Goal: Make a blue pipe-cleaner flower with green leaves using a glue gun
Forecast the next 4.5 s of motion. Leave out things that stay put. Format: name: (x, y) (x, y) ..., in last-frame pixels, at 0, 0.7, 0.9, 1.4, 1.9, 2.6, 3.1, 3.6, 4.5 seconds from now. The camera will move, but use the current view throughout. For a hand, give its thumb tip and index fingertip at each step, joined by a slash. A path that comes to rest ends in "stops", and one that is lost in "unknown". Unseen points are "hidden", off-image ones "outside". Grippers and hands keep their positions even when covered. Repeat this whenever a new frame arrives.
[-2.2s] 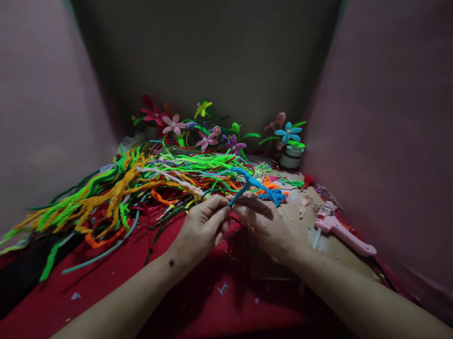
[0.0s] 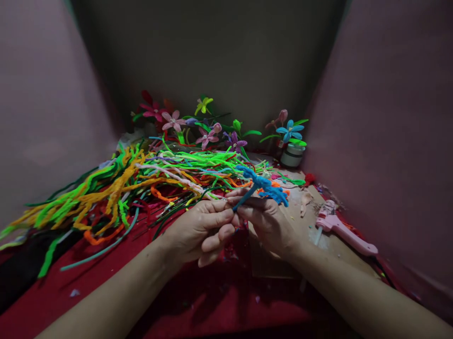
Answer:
left hand: (237, 211)/(237, 223) (238, 210)/(240, 219) (239, 213)/(236, 226) (237, 213)/(241, 230) (237, 210)/(237, 226) (238, 215)/(241, 222) (239, 213)/(240, 222) (242, 216)/(244, 213) (244, 219)/(247, 232)
right hand: (238, 210)/(231, 202) (241, 200)/(233, 197) (240, 203)/(233, 195) (242, 208)/(235, 200) (238, 207)/(234, 195) (240, 207)/(236, 199) (239, 210)/(234, 199) (239, 202)/(233, 204) (241, 207)/(235, 201)

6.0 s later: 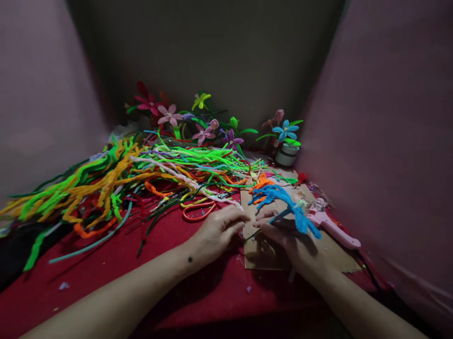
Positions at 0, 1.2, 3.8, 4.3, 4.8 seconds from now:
blue pipe-cleaner flower: (287, 203) (265, 193) stops
yellow and white tape roll: (263, 247) (258, 226) stops
left hand: (243, 221)/(251, 224) (249, 227)/(245, 231) (239, 219)/(240, 223) (233, 209)/(232, 216) (221, 196)/(222, 199)
right hand: (260, 221)/(256, 225) (252, 220)/(252, 211) unknown

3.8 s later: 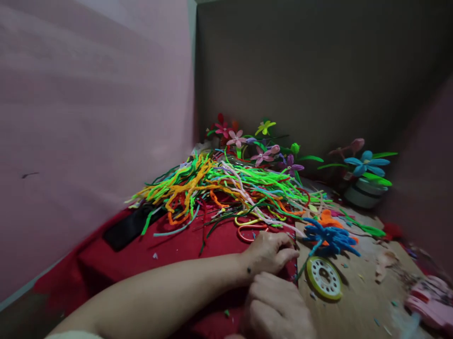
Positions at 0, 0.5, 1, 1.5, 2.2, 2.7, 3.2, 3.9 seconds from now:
left hand: (297, 255)/(296, 260) (291, 241)/(289, 249) (286, 225)/(285, 227) (289, 231)/(285, 235) (275, 215)/(271, 224) (280, 254)/(266, 250) (281, 237)/(291, 241) (183, 168)/(181, 169)

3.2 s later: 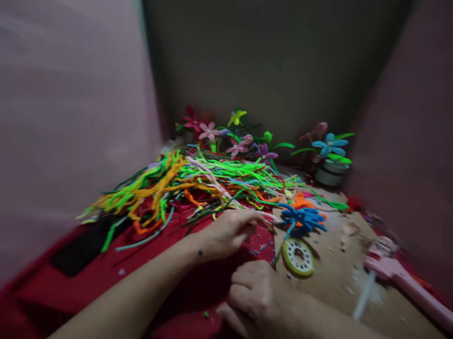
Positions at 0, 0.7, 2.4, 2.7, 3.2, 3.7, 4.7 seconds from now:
left hand: (253, 228)/(264, 230) (144, 169)/(144, 171) (162, 163)/(158, 169) (165, 158)/(159, 160) (158, 158)/(159, 157) (154, 169)/(152, 169) (130, 129)/(124, 131)
right hand: (219, 303)/(235, 315) (218, 301)/(234, 309) (213, 312)/(232, 312) (216, 312)/(234, 316) (217, 304)/(232, 319) stops

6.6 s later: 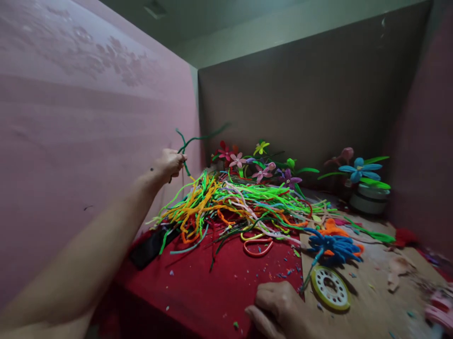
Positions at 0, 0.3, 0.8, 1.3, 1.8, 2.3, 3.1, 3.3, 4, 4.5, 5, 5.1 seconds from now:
pair of dark green pipe cleaners: (185, 147) (233, 203) (293, 237) (301, 254) (310, 252) (308, 245) (327, 259) (319, 273) (312, 280) (317, 246) (322, 243) (323, 246)
left hand: (190, 161)/(184, 163) (237, 208)/(229, 215) (267, 260)/(264, 254) (254, 277)/(261, 271) (247, 275)/(258, 266) (253, 264)/(260, 261) (308, 244)/(305, 237) (327, 225)/(318, 230) (318, 220)/(304, 223) (320, 211)/(321, 231) (332, 257)/(327, 277) (333, 264)/(327, 282)
right hand: (251, 309)/(266, 328) (258, 266)/(251, 254) (295, 229)/(284, 227) (327, 225)/(320, 227) (345, 227)/(334, 224) (357, 227)/(343, 224) (329, 216)/(320, 218) (309, 222)/(301, 233) (296, 234)/(299, 249) (321, 194)/(319, 210) (350, 180)/(349, 193) (356, 179)/(354, 192)

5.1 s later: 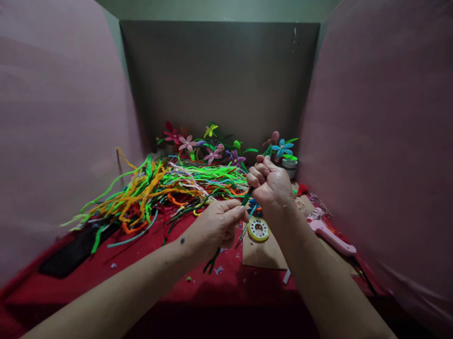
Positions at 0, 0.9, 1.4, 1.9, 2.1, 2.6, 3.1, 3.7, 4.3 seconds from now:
pair of dark green pipe cleaners: (245, 200) (246, 196) (245, 191) (245, 188) (237, 197) (238, 199) (235, 198) stops
left hand: (248, 208)/(245, 221) (229, 214)/(227, 228) (226, 208)/(224, 219) (203, 188)/(204, 191) (231, 199)/(230, 203) (237, 202)/(235, 204) (236, 203)/(233, 202) (239, 202)/(235, 202) (234, 198)/(228, 201)
right hand: (267, 151)/(264, 159) (277, 157)/(272, 159) (245, 183)/(243, 185) (246, 180)/(247, 183) (238, 188)/(237, 189) (239, 193)/(241, 195) (238, 194)/(241, 195) (237, 196)/(243, 197) (237, 196)/(243, 192)

